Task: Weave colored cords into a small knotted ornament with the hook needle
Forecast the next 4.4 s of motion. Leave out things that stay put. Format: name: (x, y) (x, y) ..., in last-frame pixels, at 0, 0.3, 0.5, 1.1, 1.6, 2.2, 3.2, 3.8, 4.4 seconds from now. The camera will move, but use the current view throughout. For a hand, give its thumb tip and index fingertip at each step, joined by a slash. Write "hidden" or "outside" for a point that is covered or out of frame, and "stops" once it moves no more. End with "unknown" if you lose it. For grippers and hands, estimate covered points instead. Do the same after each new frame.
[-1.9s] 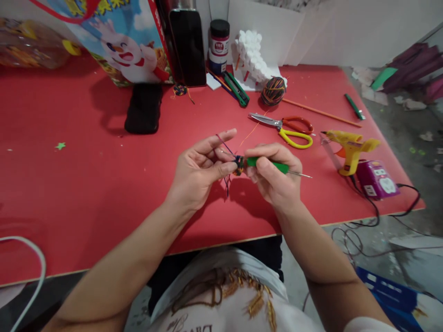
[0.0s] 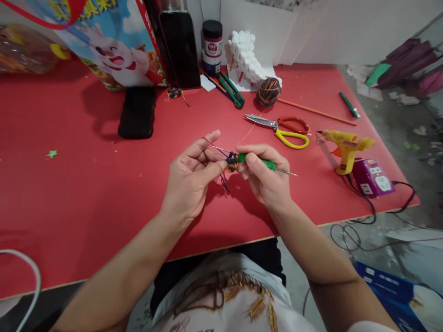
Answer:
green-handled hook needle: (254, 161) (253, 161) (253, 159) (254, 166) (254, 164) (252, 163) (251, 175) (257, 175) (256, 175)
small multicolored knotted cord ornament: (232, 161) (230, 161) (230, 158) (229, 163) (230, 163) (228, 162) (228, 165) (212, 160) (216, 161)
left hand: (230, 162)/(221, 134) (229, 159)/(219, 132) (229, 158)/(221, 130) (228, 162)/(223, 138) (232, 162)/(223, 133) (229, 162)/(221, 130) (230, 162)/(220, 132) (216, 157)/(205, 123) (220, 157)/(207, 121)
right hand: (245, 157)/(238, 151) (243, 158)/(235, 152) (245, 152)/(236, 148) (242, 161)/(234, 155) (246, 158)/(237, 153) (245, 155)/(234, 153) (240, 172)/(233, 159) (246, 168)/(236, 161) (246, 169)/(237, 160)

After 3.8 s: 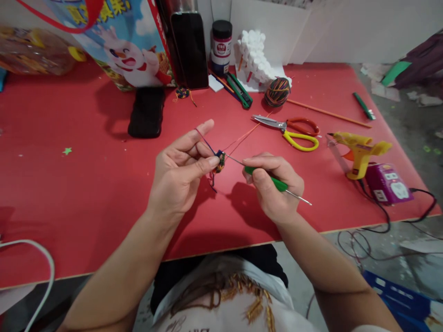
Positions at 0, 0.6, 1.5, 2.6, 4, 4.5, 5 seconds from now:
green-handled hook needle: (265, 178) (264, 178) (264, 179) (265, 179) (264, 166) (262, 170) (254, 181)
small multicolored knotted cord ornament: (219, 161) (223, 163) (221, 163) (222, 165) (239, 159) (235, 164) (236, 169)
left hand: (224, 158)/(214, 124) (227, 159)/(215, 122) (226, 160)/(216, 125) (226, 163)/(218, 124) (239, 164)/(226, 129) (240, 162)/(227, 131) (244, 165)/(230, 132)
right hand: (253, 171)/(244, 163) (254, 172)/(245, 163) (254, 175)/(245, 166) (251, 171)/(243, 165) (260, 158)/(249, 152) (254, 163)/(244, 156) (240, 172)/(233, 160)

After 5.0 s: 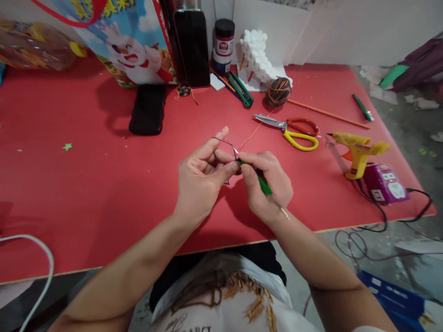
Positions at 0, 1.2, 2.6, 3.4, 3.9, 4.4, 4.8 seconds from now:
green-handled hook needle: (256, 178) (268, 179) (269, 168) (263, 174) (264, 162) stops
small multicolored knotted cord ornament: (237, 166) (225, 166) (238, 166) (238, 173) (242, 164) stops
left hand: (246, 162)/(232, 130) (233, 163)/(227, 127) (244, 168)/(234, 131) (244, 168)/(235, 133) (249, 167)/(237, 137) (246, 160)/(238, 144) (246, 159)/(237, 154)
right hand: (241, 169)/(235, 156) (254, 174)/(248, 165) (266, 156)/(253, 157) (257, 173)/(247, 167) (263, 150)/(252, 152) stops

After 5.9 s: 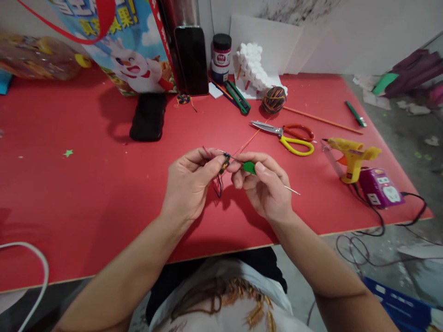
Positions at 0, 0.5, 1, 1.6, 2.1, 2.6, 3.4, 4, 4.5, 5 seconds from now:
left hand: (226, 157)/(221, 155) (225, 154)/(219, 153) (225, 154)/(218, 153) (224, 154)/(219, 151) (228, 157)/(224, 142) (230, 158)/(224, 154) (225, 152)/(217, 149) (225, 152)/(218, 150) (233, 161)/(226, 154) (236, 169)/(224, 146)
right hand: (256, 163)/(241, 158) (260, 163)/(245, 160) (259, 162)/(244, 160) (256, 163)/(241, 161) (257, 165)/(243, 160) (256, 162)/(243, 157) (253, 168)/(240, 161) (252, 167)/(240, 161) (251, 165)/(243, 156) (245, 170)/(237, 157)

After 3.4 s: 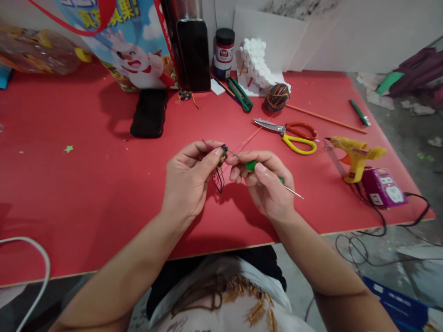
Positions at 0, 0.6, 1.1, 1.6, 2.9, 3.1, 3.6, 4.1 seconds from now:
green-handled hook needle: (264, 173) (264, 173) (264, 171) (256, 173) (260, 171) (256, 175) (262, 172) (280, 176)
small multicolored knotted cord ornament: (223, 155) (224, 156) (233, 158) (232, 161) (234, 163) (239, 166) (240, 182) (238, 195)
left hand: (227, 149)/(220, 146) (227, 150)/(220, 147) (235, 158)/(229, 151) (238, 166)/(227, 144) (241, 169)/(230, 136) (246, 173)/(232, 137) (245, 188)/(244, 147) (240, 200)/(251, 156)
right hand: (256, 166)/(243, 159) (255, 165)/(243, 159) (254, 163)/(246, 154) (247, 168)/(240, 155) (247, 166)/(242, 156) (244, 172)/(242, 159) (259, 160)/(250, 169) (266, 169)/(261, 175)

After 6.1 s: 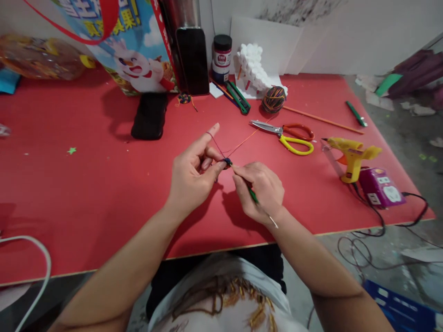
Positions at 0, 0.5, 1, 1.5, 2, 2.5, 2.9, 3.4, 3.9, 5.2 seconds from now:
green-handled hook needle: (249, 189) (265, 176) (269, 171) (275, 171) (269, 176) (262, 167) (260, 169) (259, 172) (259, 166) (237, 152)
small multicolored knotted cord ornament: (227, 163) (225, 168) (229, 176) (231, 186) (236, 182) (234, 164) (232, 166) (232, 170) (236, 164) (223, 158)
left hand: (229, 164)/(222, 126) (226, 172)/(229, 133) (226, 177)/(240, 142) (234, 185)/(249, 149) (239, 179)/(241, 146) (235, 165)/(231, 142) (233, 166)/(228, 150) (234, 166)/(231, 140) (233, 164)/(227, 130) (224, 163)/(209, 123)
right hand: (235, 180)/(230, 173) (249, 166)/(245, 172) (252, 165)/(253, 171) (256, 166)/(258, 172) (255, 170)/(251, 174) (258, 156)/(247, 159) (254, 158)/(246, 161) (253, 162)/(244, 164) (256, 154)/(246, 157) (233, 145)/(229, 149)

